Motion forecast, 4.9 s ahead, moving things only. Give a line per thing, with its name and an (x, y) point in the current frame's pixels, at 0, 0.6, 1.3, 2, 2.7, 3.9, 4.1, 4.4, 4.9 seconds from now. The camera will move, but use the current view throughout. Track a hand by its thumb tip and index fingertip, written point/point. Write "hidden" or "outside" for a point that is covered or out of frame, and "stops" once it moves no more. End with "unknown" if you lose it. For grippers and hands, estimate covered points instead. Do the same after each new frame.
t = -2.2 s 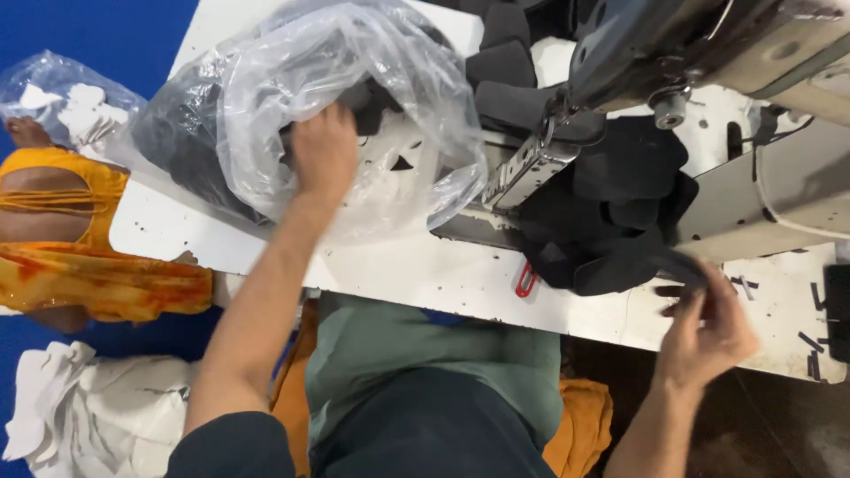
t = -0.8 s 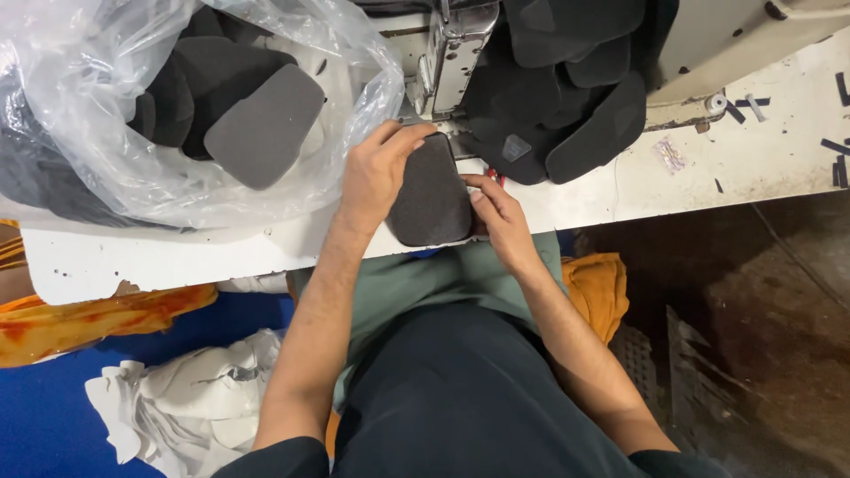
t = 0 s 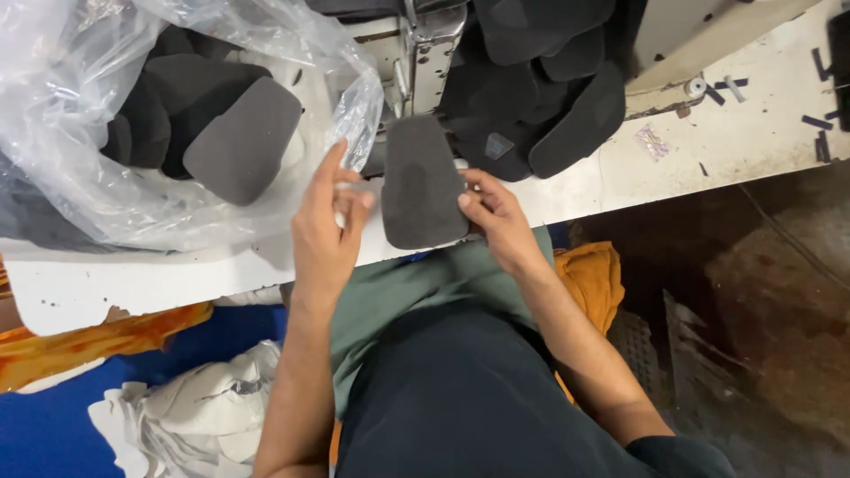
grey foam pad: (422, 183) (406, 161) (385, 19) outside (349, 72) (355, 57) (372, 81) (392, 81) (395, 34)
left hand: (367, 192)/(347, 146) (412, 224)/(416, 182) (393, 86)/(395, 25) (380, 42)/outside (392, 119)/(373, 75) (430, 130)/(373, 62) (461, 172)/(392, 91) (518, 176)/(439, 85) (512, 136)/(444, 52)
right hand: (460, 199)/(451, 179) (456, 186)/(448, 153) (656, 31)/outside outside outside outside (811, 7)/outside (839, 25)/outside (810, 13)/outside

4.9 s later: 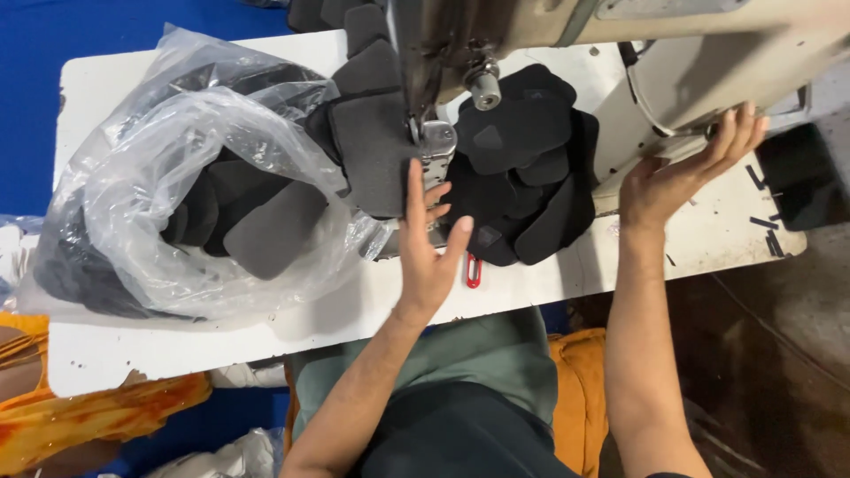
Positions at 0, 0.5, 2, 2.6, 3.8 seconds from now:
grey foam pad: (379, 153) (397, 103) hidden hidden hidden
grey foam pad: (275, 228) (275, 228) (406, 258) (406, 256) (356, 144)
black fabric piece: (513, 131) (512, 107) hidden hidden hidden
left hand: (467, 221)/(414, 164) (385, 211)/(348, 167) (392, 288)/(394, 275) (385, 288)/(382, 271) (366, 180)/(370, 145)
right hand: (669, 140)/(729, 114) (472, 151)/(477, 88) (442, 291)/(430, 268) (430, 290)/(426, 268) (707, 119)/(748, 66)

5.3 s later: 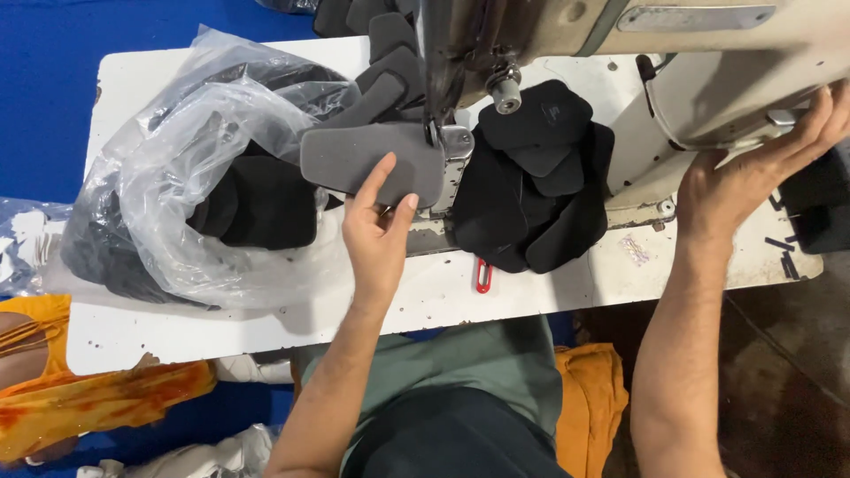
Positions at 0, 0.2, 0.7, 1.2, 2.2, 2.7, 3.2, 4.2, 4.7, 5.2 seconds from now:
grey foam pad: (373, 162) (371, 157) (363, 143) (403, 198) (395, 120) (438, 112) (438, 112) hidden hidden hidden
grey foam pad: (270, 202) (270, 202) (270, 202) (270, 202) (270, 202) (262, 203) (262, 201) (406, 268) (405, 273) (410, 275)
black fabric piece: (534, 116) (534, 116) (534, 116) (534, 116) (534, 116) (532, 130) (535, 206) hidden hidden hidden
left hand: (414, 199)/(394, 161) (416, 192)/(392, 152) (414, 181)/(385, 138) (491, 271)/(435, 206) (379, 154)/(353, 109) (299, 233)/(267, 206) (281, 226)/(268, 190) (396, 313)/(390, 303) (402, 322)/(401, 315) (393, 319)/(386, 300)
right hand: (716, 138)/(817, 98) (710, 133)/(808, 101) (723, 150)/(799, 99) (718, 152)/(809, 110) (641, 131)/(642, 105) (549, 144)/(548, 95) (599, 219)/(610, 203) (441, 286)/(433, 281) stops

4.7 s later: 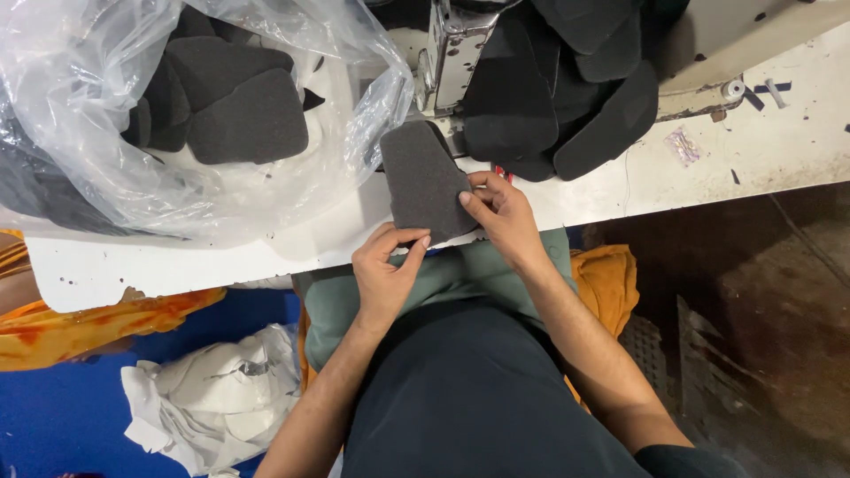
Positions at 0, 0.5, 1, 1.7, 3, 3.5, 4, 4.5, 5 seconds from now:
grey foam pad: (428, 182) (434, 184) (411, 66) outside (373, 19) outside (392, 62) (402, 44) outside
left hand: (423, 238)/(422, 230) (413, 238)/(404, 216) (429, 121)/(421, 61) (406, 37)/outside (435, 65)/(406, 8) (437, 32)/outside (471, 168)/(411, 85) (521, 157)/(455, 69) (427, 77)/(361, 12)
right hand: (464, 197)/(461, 187) (471, 197)/(465, 190) (477, 75)/outside outside outside outside outside outside outside

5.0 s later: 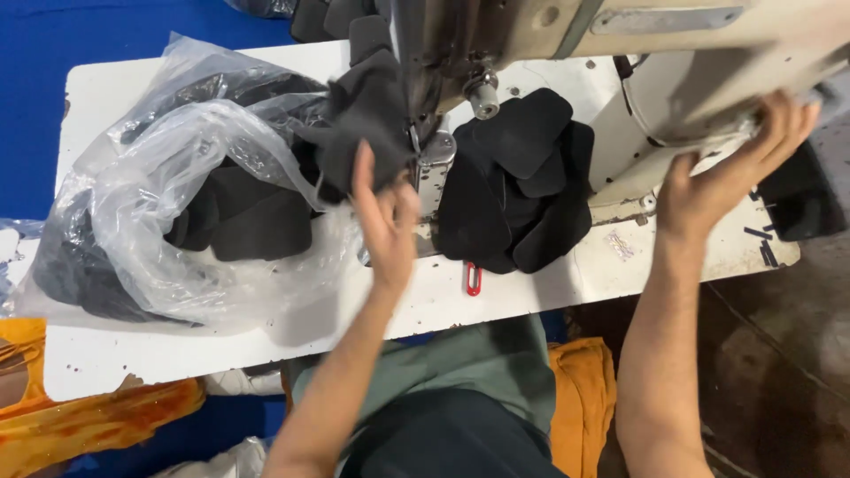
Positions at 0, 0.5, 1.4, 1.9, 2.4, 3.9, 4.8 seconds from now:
grey foam pad: (368, 130) (474, 100) (474, 100) hidden hidden hidden hidden
grey foam pad: (262, 227) (262, 227) (299, 225) (409, 254) (411, 254) (400, 137) (384, 101)
black fabric piece: (523, 131) (566, 133) (423, 259) hidden hidden hidden hidden
left hand: (406, 191)/(362, 151) (362, 216)/(336, 180) (313, 253)/(309, 225) (397, 294)/(399, 280) (400, 291)/(403, 276) (397, 182)/(402, 137) (391, 150)/(390, 100)
right hand: (701, 118)/(768, 94) (529, 147)/(546, 117) (465, 284)/(468, 271) (446, 281)/(434, 267) (441, 282)/(434, 267) (706, 144)/(767, 132) (738, 149)/(819, 101)

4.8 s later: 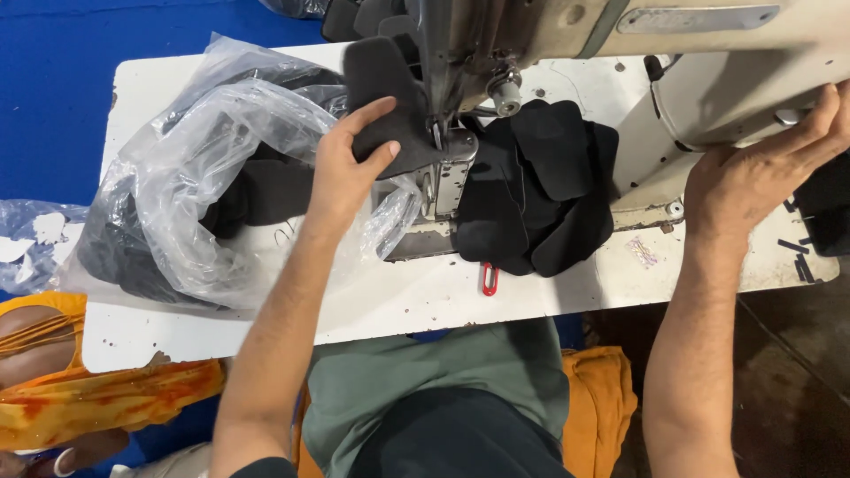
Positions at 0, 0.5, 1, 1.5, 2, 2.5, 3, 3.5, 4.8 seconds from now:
grey foam pad: (390, 106) (375, 159) (375, 144) (376, 167) (401, 187) (397, 157) (403, 113) (437, 108) hidden
grey foam pad: (276, 190) (276, 190) (276, 190) (276, 190) (276, 190) (276, 190) (276, 190) (270, 189) (329, 230)
black fabric piece: (552, 149) (552, 149) (552, 149) (552, 149) (552, 149) (552, 149) (552, 149) (538, 141) (425, 268)
left hand: (397, 153)/(396, 105) (400, 198)/(383, 156) (413, 177)/(396, 139) (428, 220)/(390, 171) (481, 264)/(431, 201) (487, 242)/(435, 183) (414, 168)/(376, 118) (271, 207)/(255, 177) (325, 242)/(312, 220)
right hand: (745, 147)/(825, 98) (714, 130)/(819, 92) (716, 137)/(808, 99) (690, 138)/(765, 123) (722, 166)/(803, 106) (702, 144)/(783, 121) (570, 148)/(577, 115) (539, 151)/(575, 84) (460, 290)/(453, 272)

